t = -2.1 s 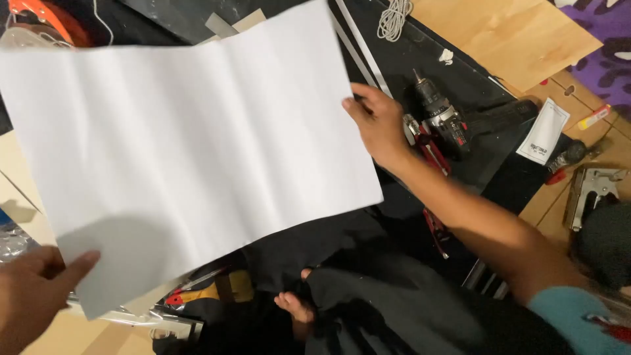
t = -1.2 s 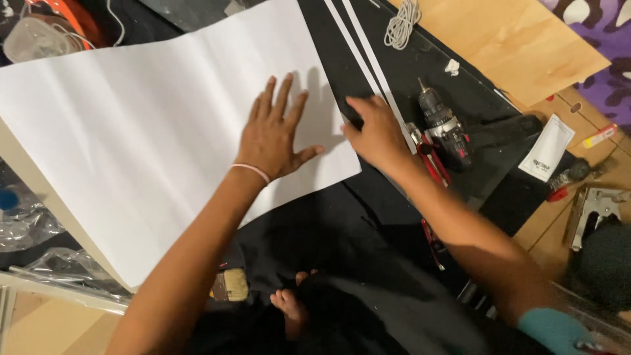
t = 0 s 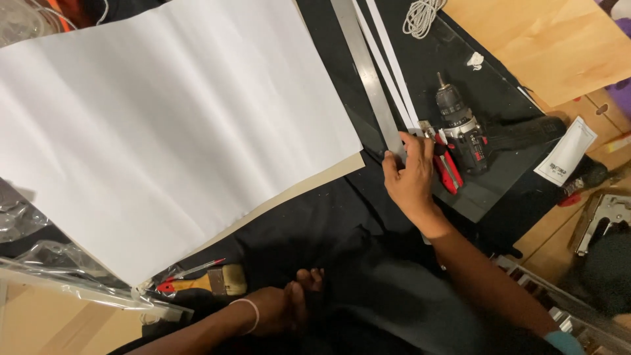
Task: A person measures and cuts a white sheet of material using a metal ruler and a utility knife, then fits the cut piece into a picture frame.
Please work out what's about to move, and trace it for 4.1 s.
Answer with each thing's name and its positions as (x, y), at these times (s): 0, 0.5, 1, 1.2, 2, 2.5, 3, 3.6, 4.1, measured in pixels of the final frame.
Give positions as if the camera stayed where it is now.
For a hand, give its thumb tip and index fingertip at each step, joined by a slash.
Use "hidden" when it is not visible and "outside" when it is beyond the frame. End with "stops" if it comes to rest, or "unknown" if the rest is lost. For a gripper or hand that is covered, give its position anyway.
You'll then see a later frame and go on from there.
long metal ruler: (375, 94) (379, 102) (387, 103) (394, 98) (393, 103) (393, 103) (384, 109) (371, 118) (351, 114)
beige cardboard sheet: (311, 182) (311, 182) (311, 182) (311, 182) (43, 235) (67, 235) stops
left hand: (298, 312)/(286, 311) (263, 263)/(264, 259) (303, 182)/(280, 115) (327, 176)/(315, 110) (340, 186)/(348, 170) (351, 88)/(339, 39) (341, 67)/(318, 31) (325, 45)/outside (330, 61)/outside
right hand: (390, 154)/(401, 135) (389, 153)/(400, 135) (391, 155)/(405, 140) (395, 150)/(410, 132) (347, 194)/(343, 206) (360, 169)/(375, 143) (396, 171)/(411, 151) (391, 183)/(403, 163) (374, 183)/(384, 161)

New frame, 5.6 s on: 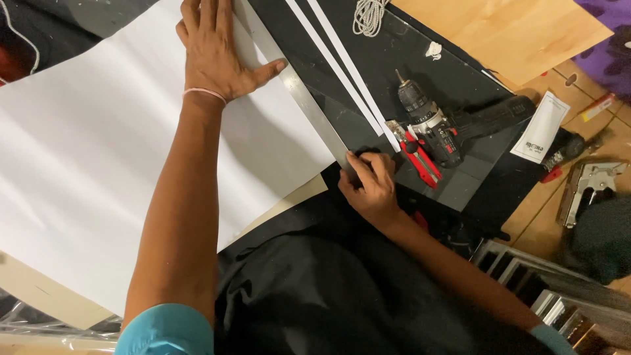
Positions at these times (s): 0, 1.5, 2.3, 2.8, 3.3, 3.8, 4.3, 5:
large white sheet: (158, 146) (143, 152) (146, 153) (142, 155) (143, 157) (148, 150) (148, 148) (128, 159)
long metal ruler: (311, 108) (308, 110) (306, 107) (306, 107) (306, 108) (308, 110) (312, 112) (298, 105)
red utility knife: (416, 158) (416, 158) (416, 158) (416, 158) (416, 158) (416, 158) (406, 148) (372, 152)
left hand: (290, 64)/outside (289, 64)/outside (289, 66)/outside (289, 65)/outside (290, 66)/outside (290, 87)/outside (291, 94)/outside (282, 92)/outside
right hand: (345, 172)/(348, 153) (345, 172)/(345, 154) (345, 172)/(346, 157) (345, 171)/(345, 156) (346, 173)/(346, 157) (339, 168)/(343, 156) (396, 178)/(408, 152) (365, 154)/(383, 134)

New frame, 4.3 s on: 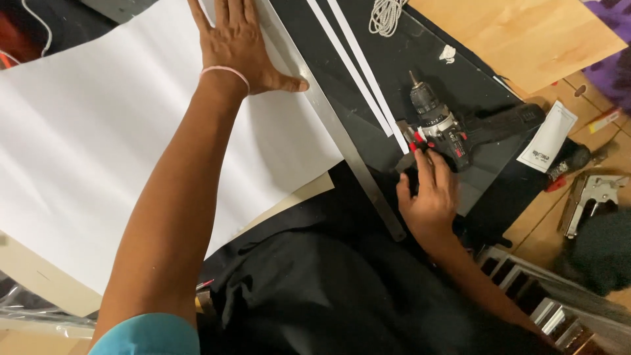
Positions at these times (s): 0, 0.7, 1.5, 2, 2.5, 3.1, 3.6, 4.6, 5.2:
large white sheet: (161, 136) (141, 146) (137, 146) (136, 141) (135, 139) (140, 144) (138, 143) (138, 139) (135, 137)
long metal ruler: (323, 108) (310, 100) (305, 95) (306, 91) (307, 92) (308, 94) (308, 93) (312, 99) (310, 98)
red utility knife: (418, 146) (387, 146) outside outside outside outside outside (276, 35) (290, 58)
left hand: (304, 89)/outside (295, 87)/outside (294, 84)/outside (295, 81)/outside (293, 83)/outside (294, 83)/outside (294, 82)/outside (295, 86)/(234, 9) (293, 88)/(241, 43)
right hand: (405, 177)/(418, 151) (376, 152)/(395, 132) outside outside outside outside outside (307, 68)/(291, 27) (311, 95)/(304, 49)

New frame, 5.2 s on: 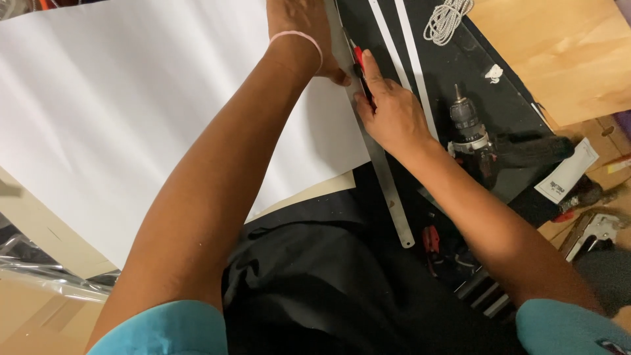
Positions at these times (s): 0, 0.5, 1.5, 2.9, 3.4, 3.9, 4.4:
large white sheet: (173, 104) (173, 101) (179, 96) (174, 98) (162, 85) (151, 87) (152, 91)
long metal ruler: (357, 99) (357, 95) (361, 93) (367, 107) (368, 68) (404, 66) (391, 64)
red utility knife: (359, 59) (374, 105) (386, 134) (403, 179) (440, 147) stops
left hand: (342, 85)/(300, 26) (344, 81)/(304, 27) (357, 105)/(336, 31) (367, 130)/(352, 80) (360, 167)/(336, 108) (327, 174)/(311, 132) (325, 174)/(322, 156)
right hand: (362, 98)/(370, 50) (375, 141)/(385, 98) (385, 167)/(396, 130) (409, 204)/(414, 178) (392, 187)/(414, 157) (415, 173)/(434, 149) (361, 152)/(367, 155)

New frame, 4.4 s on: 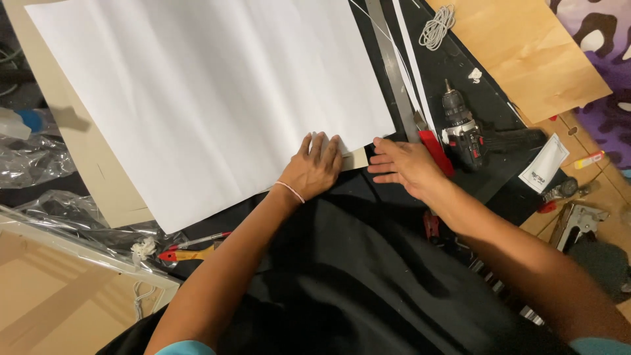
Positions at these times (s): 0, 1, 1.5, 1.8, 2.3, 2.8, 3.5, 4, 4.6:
large white sheet: (212, 79) hidden hidden hidden outside outside (84, 350) outside (82, 349)
left hand: (342, 161)/(340, 146) (203, 198)/(233, 174) unknown

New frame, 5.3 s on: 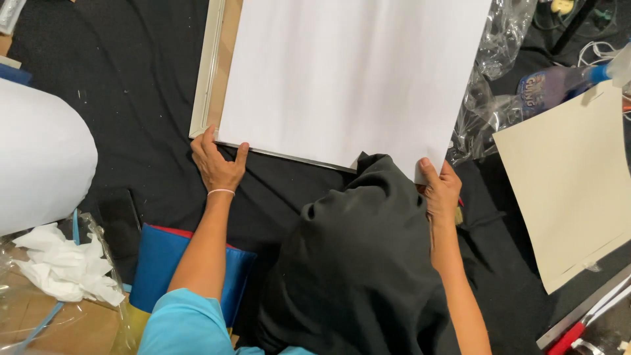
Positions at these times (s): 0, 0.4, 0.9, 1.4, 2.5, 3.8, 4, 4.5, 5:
large white sheet: (347, 74) (359, 77) (356, 91) (359, 88) (360, 66) (366, 82) (372, 79) (364, 83) (368, 78)
left hand: (251, 142)/(214, 127) (248, 148)/(220, 134) (250, 148)/(224, 134) (250, 144)/(227, 128) (266, 137)/(231, 113) (259, 152)/(230, 132) (258, 152)/(230, 132) (257, 150)/(229, 129) (253, 148)/(226, 127)
right hand: (425, 158)/(429, 159) (434, 164)/(438, 162) (431, 160)/(435, 162) (436, 157)/(440, 159) (482, 133)/(451, 128) (448, 144)/(451, 135) (447, 146)/(451, 137) (440, 146)/(452, 128) (442, 146)/(456, 122)

